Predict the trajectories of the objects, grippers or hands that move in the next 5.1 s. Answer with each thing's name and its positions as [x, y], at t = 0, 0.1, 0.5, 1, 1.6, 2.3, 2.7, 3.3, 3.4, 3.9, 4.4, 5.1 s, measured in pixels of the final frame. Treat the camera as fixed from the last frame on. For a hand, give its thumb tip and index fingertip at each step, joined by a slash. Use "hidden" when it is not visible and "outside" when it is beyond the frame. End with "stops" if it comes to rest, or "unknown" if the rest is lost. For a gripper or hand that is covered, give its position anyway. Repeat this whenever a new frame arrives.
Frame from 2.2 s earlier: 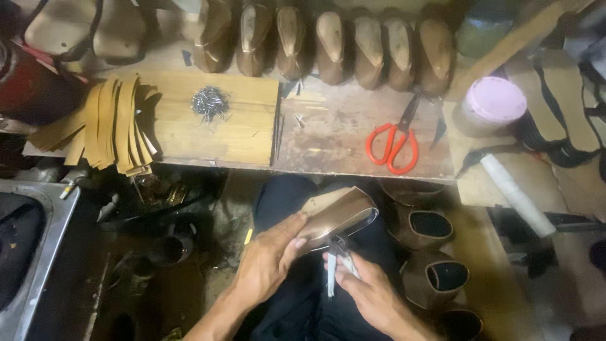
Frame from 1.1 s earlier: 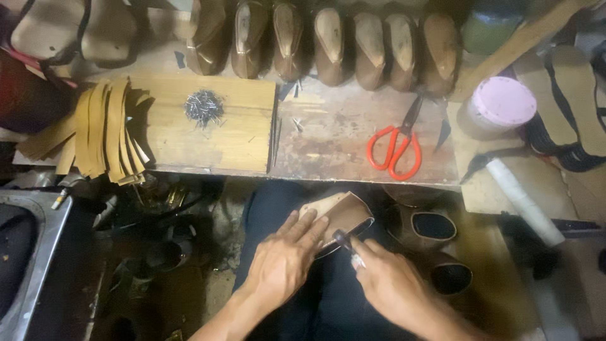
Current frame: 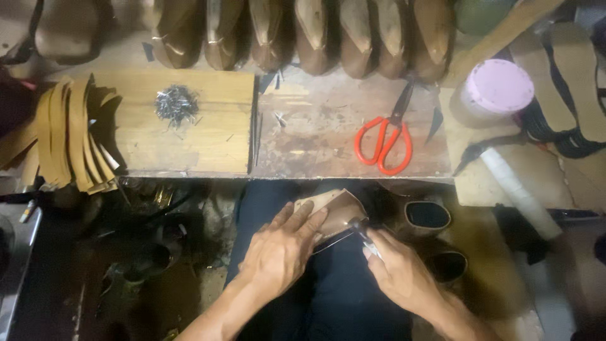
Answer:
brown leather shoe on a wooden last: [324, 219] [326, 217] [325, 219] [325, 214] [309, 223] [309, 224] [311, 225] [311, 224] [311, 224] [310, 224] [354, 206] [316, 216]
lasting pliers with white-wrapped handles: [366, 241] [364, 236] [378, 242] [344, 239] [340, 238] [336, 263] [349, 260] [331, 276] [316, 261] [330, 265] [331, 288] [323, 265]
left hand: [316, 238]/[324, 208] [323, 234]/[329, 205] [322, 230]/[326, 195] [309, 239]/[322, 193] [287, 240]/[291, 214] [293, 256]/[290, 212] [294, 258]/[291, 212] [287, 259]/[290, 210] [286, 258]/[290, 209] [286, 255]/[293, 211] [359, 231]/[368, 189] [286, 254]/[296, 216]
right hand: [367, 255]/[362, 232] [371, 256]/[367, 226] [378, 258]/[377, 237] [351, 252]/[356, 245] [342, 251]/[350, 252] [327, 267]/[334, 258] [335, 260]/[341, 255] [318, 272]/[327, 265] [313, 269]/[325, 266] [325, 270]/[336, 271] [327, 289]/[338, 288] [325, 278]/[321, 267]

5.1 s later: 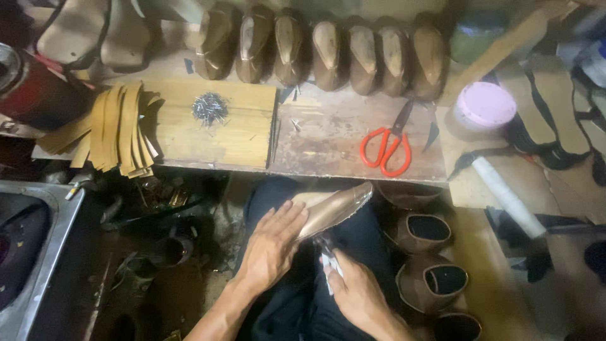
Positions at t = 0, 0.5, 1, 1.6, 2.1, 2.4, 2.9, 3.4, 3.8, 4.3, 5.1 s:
brown leather shoe on a wooden last: [324, 210] [327, 212] [330, 211] [333, 212] [337, 207] [337, 208] [335, 211] [335, 212] [320, 212] stops
lasting pliers with white-wrapped handles: [329, 258] [330, 259] [326, 254] [357, 241] [350, 238] [373, 243] [351, 235] [378, 242] [354, 224] [365, 249] [397, 245]
left hand: [295, 244]/[306, 208] [296, 247]/[309, 215] [307, 230]/[318, 203] [304, 235]/[320, 205] [325, 223]/[331, 189] [318, 223]/[332, 186] [315, 228]/[330, 187] [315, 228]/[331, 185] [279, 231]/[285, 202] [276, 229]/[283, 208] [275, 228]/[282, 206]
right hand: [330, 269]/[326, 260] [334, 273]/[334, 251] [327, 266]/[328, 257] [357, 250]/[353, 222] [361, 256]/[355, 223] [373, 254]/[373, 238] [353, 245]/[359, 245] [361, 237]/[361, 232] [353, 233]/[360, 240] [354, 257]/[352, 250] [363, 234]/[360, 232]

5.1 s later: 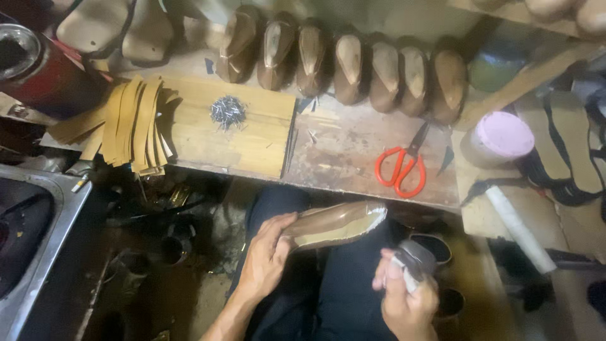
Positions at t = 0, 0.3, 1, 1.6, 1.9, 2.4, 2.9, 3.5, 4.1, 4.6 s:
brown leather shoe on a wooden last: [331, 225] [328, 226] [326, 303] [306, 262] [129, 230] outside outside [306, 297] [340, 300] [337, 299]
lasting pliers with white-wrapped handles: [409, 268] [397, 238] [401, 297] [364, 277] [209, 240] [9, 235] [78, 240] [379, 275] [369, 274] [360, 282]
left hand: [285, 239]/[293, 217] [281, 236]/[290, 216] [287, 301]/[296, 246] [254, 248]/[263, 227] [278, 265]/[276, 250] [276, 268]/[272, 249] [221, 269]/[233, 245] [311, 271]/[278, 219] [352, 275]/[345, 222] [350, 255]/[347, 232]
right hand: [375, 253]/[371, 251] [387, 249]/[386, 248] [393, 326]/[383, 294] [349, 306]/[340, 253] [189, 288]/[200, 234] [7, 266]/[15, 215] [79, 295]/[67, 228] [366, 285]/[364, 272] [391, 293]/[368, 250] [362, 295]/[366, 260]

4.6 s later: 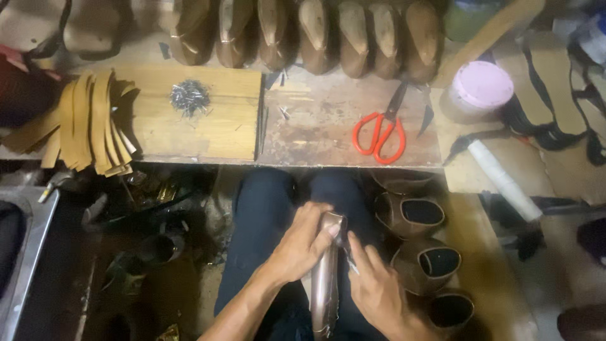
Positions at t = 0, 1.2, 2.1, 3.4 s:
brown leather shoe on a wooden last: [325, 275] [329, 285] stops
lasting pliers with white-wrapped handles: [348, 256] [364, 255] [345, 263] [353, 261]
left hand: [333, 230]/[329, 208] [338, 245]/[339, 215] [331, 236]/[333, 223] [328, 240]/[336, 228]
right hand: [352, 268]/[352, 233] [377, 274]/[364, 237] [345, 277]/[349, 240] [350, 269]/[357, 271]

